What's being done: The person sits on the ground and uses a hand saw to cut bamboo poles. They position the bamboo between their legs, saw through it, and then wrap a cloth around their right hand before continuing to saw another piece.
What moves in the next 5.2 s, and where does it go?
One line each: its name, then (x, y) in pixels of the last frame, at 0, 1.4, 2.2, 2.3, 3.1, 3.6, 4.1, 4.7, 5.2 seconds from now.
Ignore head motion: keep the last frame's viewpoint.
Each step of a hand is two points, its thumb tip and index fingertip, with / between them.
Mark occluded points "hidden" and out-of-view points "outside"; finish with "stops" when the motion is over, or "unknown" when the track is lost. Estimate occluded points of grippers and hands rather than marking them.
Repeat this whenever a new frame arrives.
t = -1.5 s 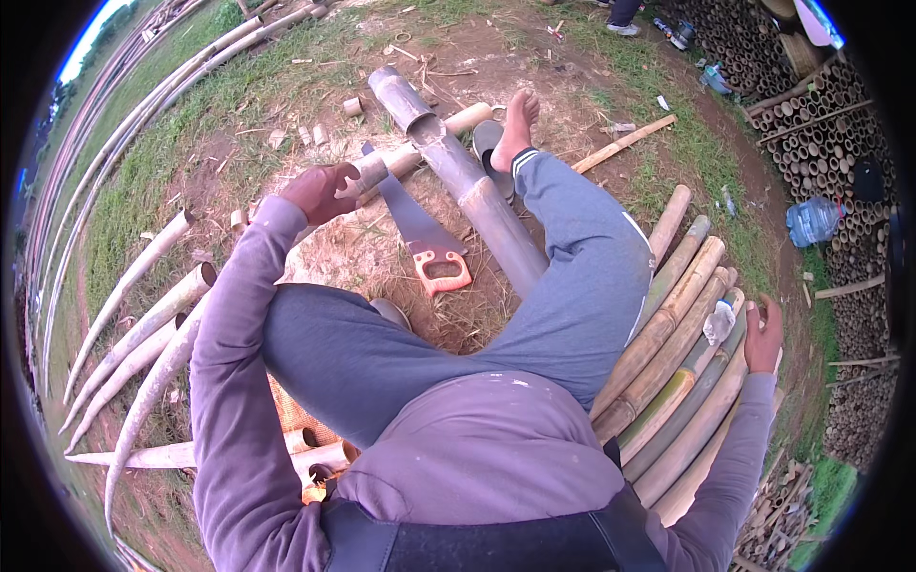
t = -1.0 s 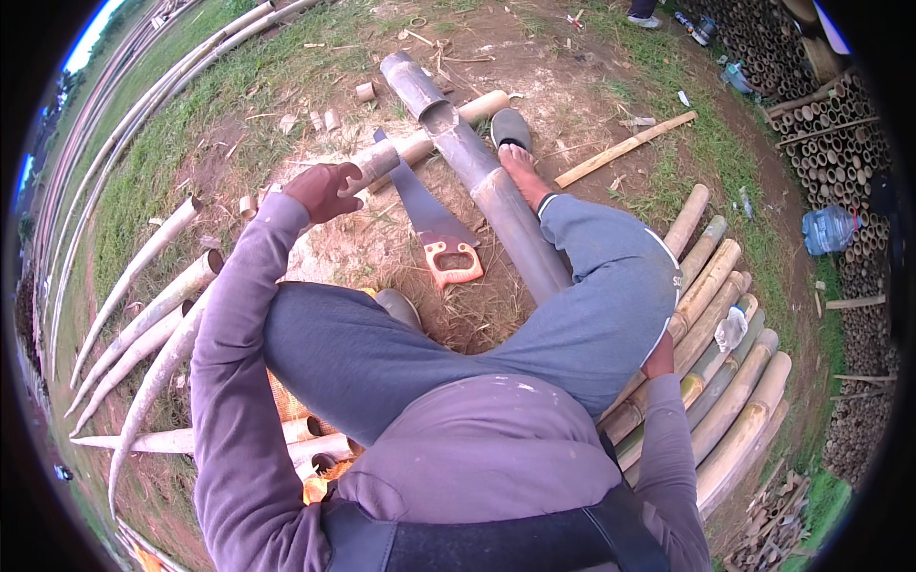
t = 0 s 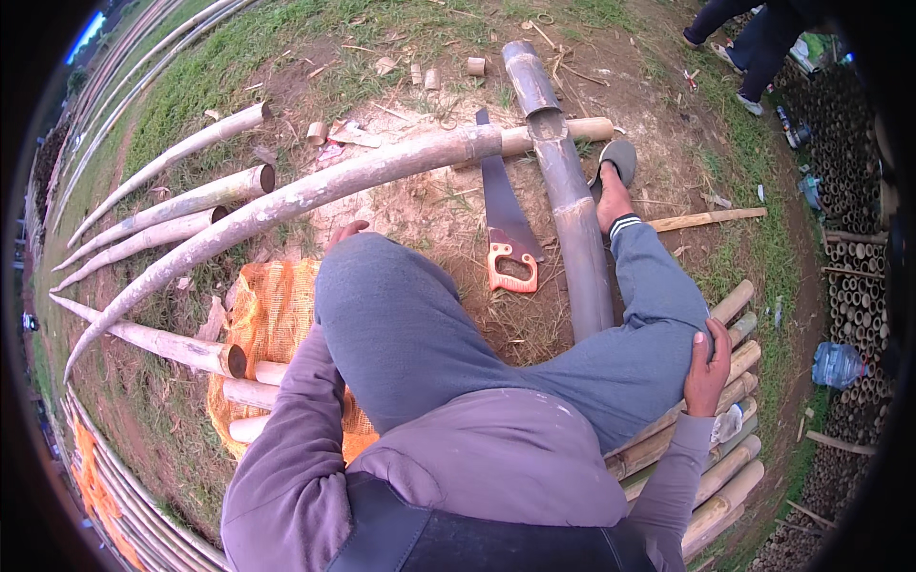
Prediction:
long bamboo pole: (293, 197) (578, 88) (428, 146) (422, 152) (486, 134) (504, 120) (468, 120) stops
flat bamboo strip: (701, 219) (701, 219) (715, 219) (712, 221) (715, 229) (664, 143) (628, 100) (642, 101) (636, 103)
left hand: (377, 242)/(362, 224) (572, 108)/(569, 78) (386, 187)/(382, 129) (372, 198)/(366, 147) (449, 168)/(444, 123) (589, 181)/(572, 181) (532, 142)/(533, 119) (551, 129)/(554, 112) (547, 131)/(549, 114)
right hand: (702, 335)/(709, 321) (494, 313)/(496, 297) (651, 233)/(658, 231) (643, 235)/(652, 233) (676, 247)/(675, 249) (573, 190)/(571, 187) (513, 290)/(516, 264) (513, 290)/(513, 268) (510, 290)/(510, 276)

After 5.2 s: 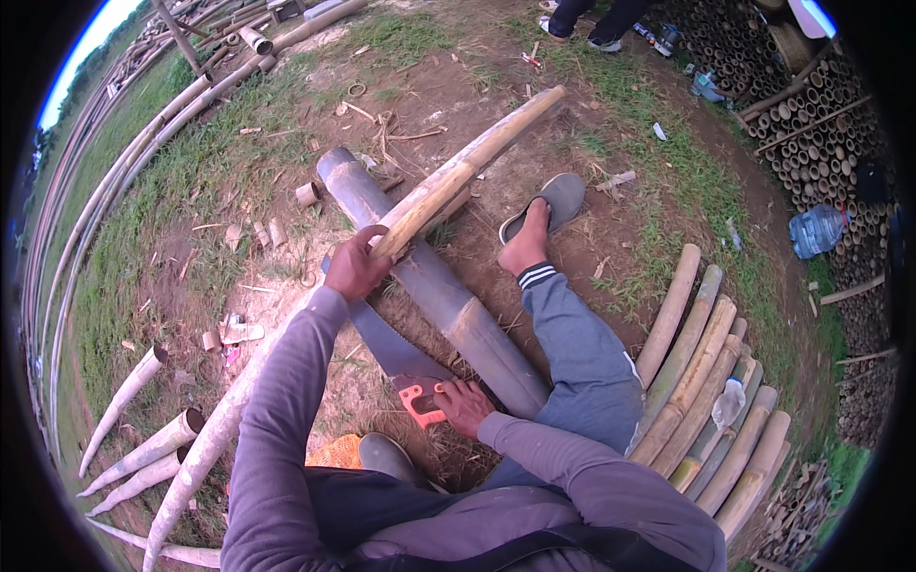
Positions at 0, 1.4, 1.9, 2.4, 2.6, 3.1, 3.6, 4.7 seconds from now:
long bamboo pole: (303, 309) (355, 281) (340, 299) (341, 290) (339, 291) (231, 409) (253, 377) (263, 377)
hand saw with orange handle: (398, 357) (402, 366) (448, 428) (384, 383) (387, 381) (391, 372) (403, 378) (375, 335)
flat bamboo strip: (465, 164) (450, 168) (434, 183) (435, 178) (435, 179) (459, 154) (463, 153) (593, 238)
left hand: (388, 259)/(383, 235) (373, 253)/(365, 234) (377, 257)/(369, 227) (369, 253)/(363, 227) (372, 253)/(362, 227) (368, 252)/(364, 229) (372, 245)/(367, 231) (396, 362)/(385, 326)
right hand: (449, 407)/(441, 395) (445, 422)/(437, 411) (527, 451)/(526, 436) (418, 445)/(421, 430) (418, 448)/(422, 433) (425, 440)/(433, 424) (438, 435)/(442, 420) (403, 383)/(406, 347)

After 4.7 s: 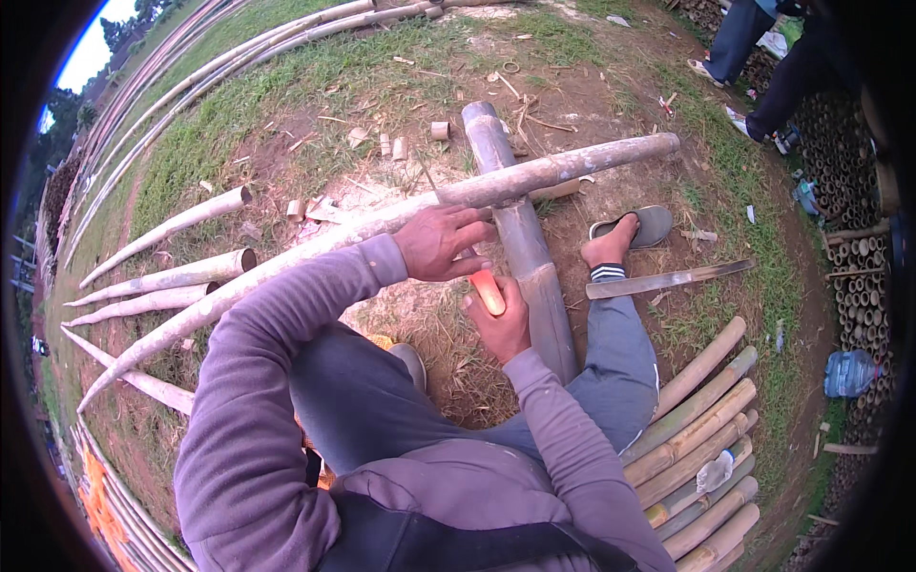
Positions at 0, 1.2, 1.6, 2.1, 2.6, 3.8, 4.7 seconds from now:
long bamboo pole: (365, 229) (318, 251) (327, 244) stops
hand saw with orange handle: (467, 250) (466, 245) (470, 252) (466, 243) (449, 210) (446, 204) (453, 216)
left hand: (483, 268)/(489, 236) (359, 257)/(352, 229) stops
right hand: (472, 297)/(488, 272) (498, 308)/(510, 298) (501, 315)/(514, 298) (495, 309)/(511, 289) (474, 258)/(482, 240) (468, 248)/(475, 233) (482, 267)/(490, 252)

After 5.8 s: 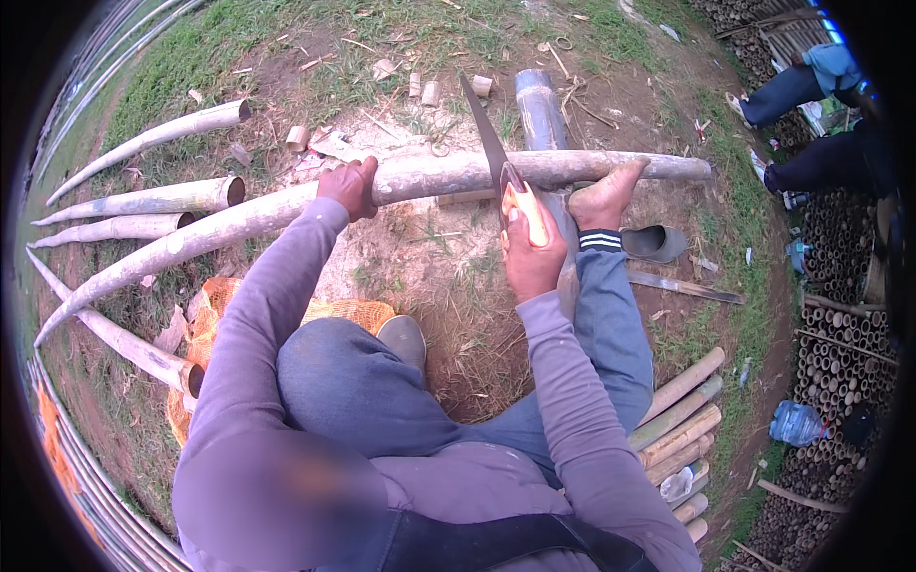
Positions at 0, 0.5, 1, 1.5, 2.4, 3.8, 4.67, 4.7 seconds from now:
long bamboo pole: (348, 187) (346, 189) (345, 188) (340, 191) (324, 203) (329, 198) (346, 192) (341, 195)
hand saw with orange handle: (501, 167) (504, 184) (505, 168) (493, 148) (495, 231) (495, 217) (502, 163) (496, 161)
left hand: (371, 212)/(367, 175) (368, 209)/(365, 175) (371, 213)/(364, 176) (365, 214)/(360, 179) (350, 222)/(339, 186) (354, 219)/(345, 182) (365, 218)/(361, 179) (362, 218)/(359, 178)
right hand: (516, 232)/(523, 215) (520, 240)/(526, 225) (528, 207)/(535, 208) (512, 177)/(516, 181) (518, 300)/(523, 296) (516, 291)/(521, 288) (513, 232)/(518, 235) (508, 220)/(512, 222)

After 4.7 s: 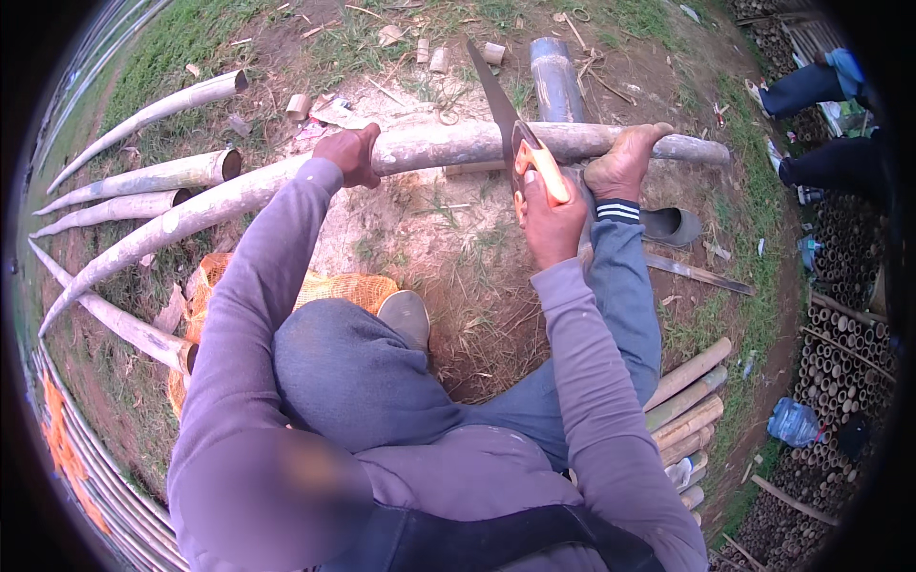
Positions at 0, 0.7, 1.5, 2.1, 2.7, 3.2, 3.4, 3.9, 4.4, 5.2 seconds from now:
hand saw with orange handle: (515, 129) (517, 209) (518, 137) (519, 127) (513, 132) (514, 126) (525, 232) (513, 213) (518, 200) (519, 153)
right hand: (525, 191)/(530, 194) (536, 293)/(542, 285) (534, 193)/(538, 193) (532, 168)/(536, 169) (528, 183)/(530, 185) (528, 174)/(532, 177) (547, 309)/(550, 308) (537, 298)/(541, 293) (543, 282)/(547, 279) (534, 205)/(538, 211)

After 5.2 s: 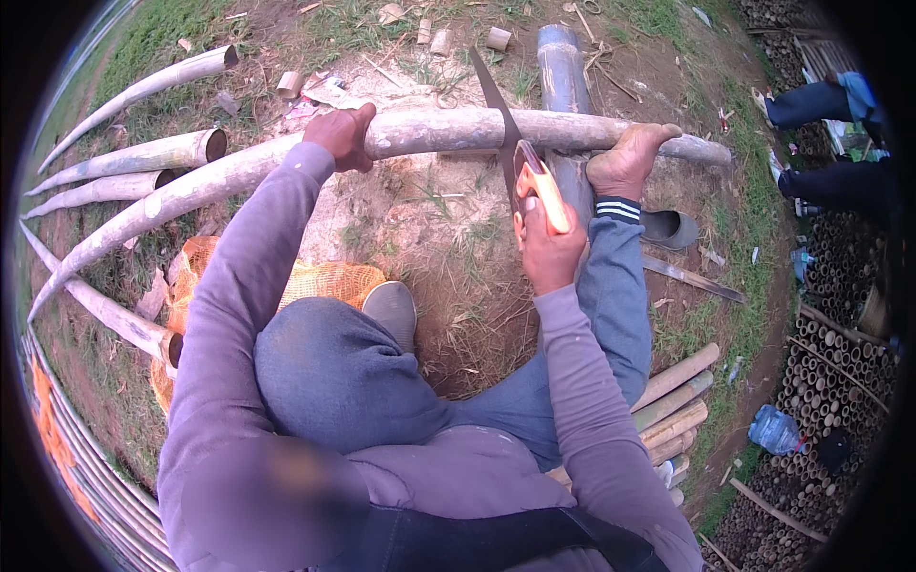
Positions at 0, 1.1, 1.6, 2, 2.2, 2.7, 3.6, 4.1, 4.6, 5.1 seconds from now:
hand saw with orange handle: (515, 146) (508, 130) (512, 131) (513, 177) (510, 127) (509, 115) (507, 148) (519, 150) (516, 146) (505, 153)
right hand: (529, 202)/(533, 208) (514, 181)/(518, 187) (521, 180)/(525, 184) (527, 247)/(532, 245) (522, 178)/(525, 181) (519, 159)/(521, 165) (520, 210)/(523, 214) (533, 212)/(536, 213) (525, 212)/(529, 217) (514, 193)/(518, 195)

